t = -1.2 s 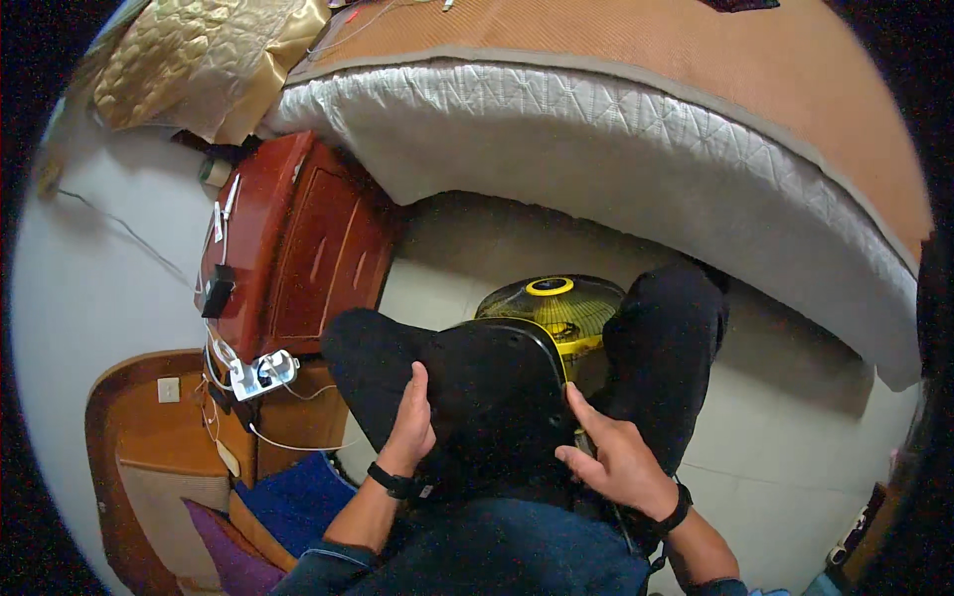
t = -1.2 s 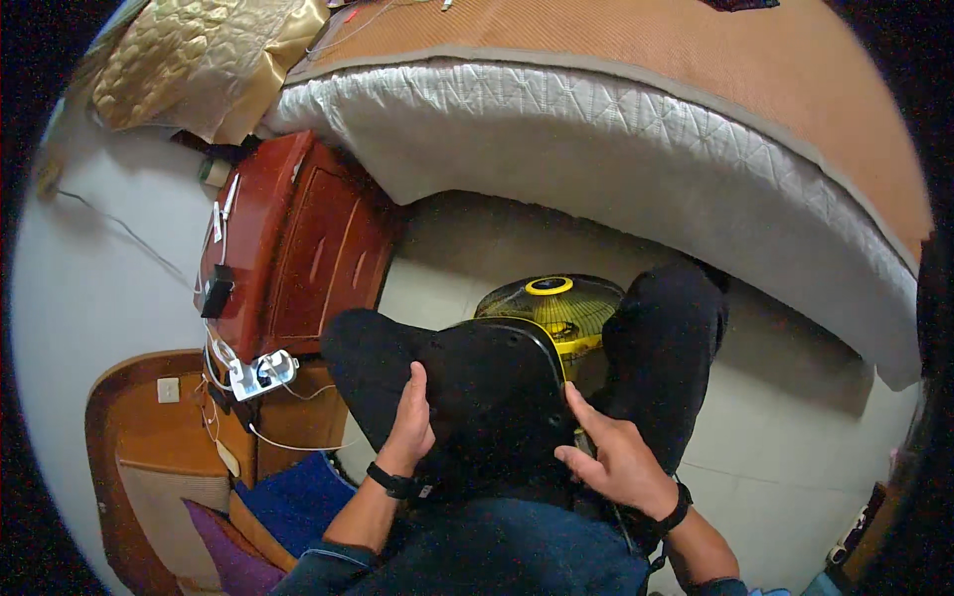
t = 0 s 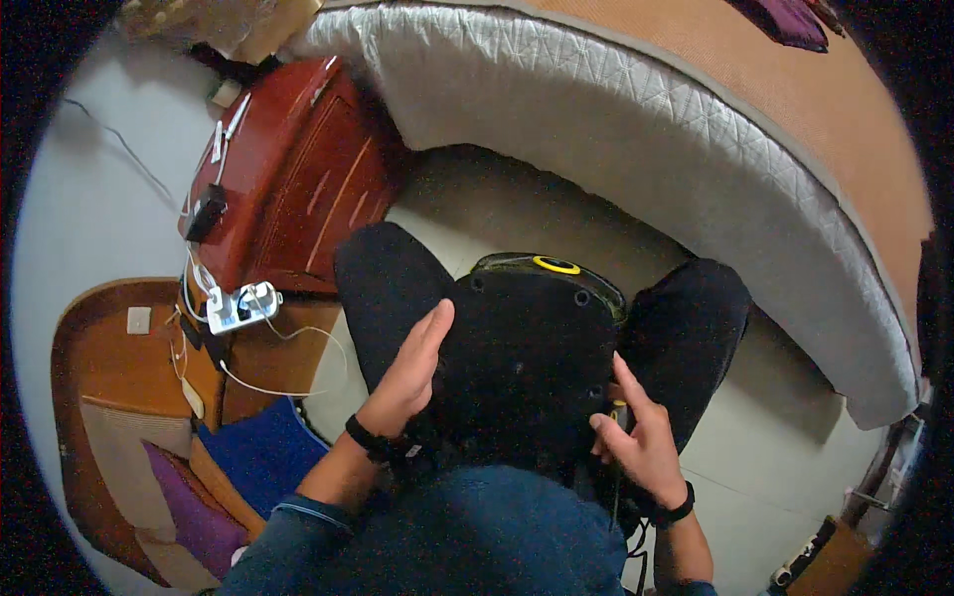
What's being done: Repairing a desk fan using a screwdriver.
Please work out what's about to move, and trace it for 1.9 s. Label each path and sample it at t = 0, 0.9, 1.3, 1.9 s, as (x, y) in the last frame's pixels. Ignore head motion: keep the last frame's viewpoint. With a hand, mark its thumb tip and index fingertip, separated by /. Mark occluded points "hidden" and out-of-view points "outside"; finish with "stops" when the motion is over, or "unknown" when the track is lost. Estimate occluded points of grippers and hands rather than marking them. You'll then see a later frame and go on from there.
black and yellow desk fan: (526, 361) (554, 382) (559, 379) (557, 372)
screwdriver with yellow and black handle: (619, 419) (637, 438) (666, 464) (706, 451)
left hand: (446, 302)/(479, 302) (500, 298)/(527, 304) (504, 296)/(531, 303) (506, 295)/(530, 296)
right hand: (594, 423)/(615, 354) (614, 447)/(651, 384) (640, 457)/(667, 403) (794, 430)/(793, 399)

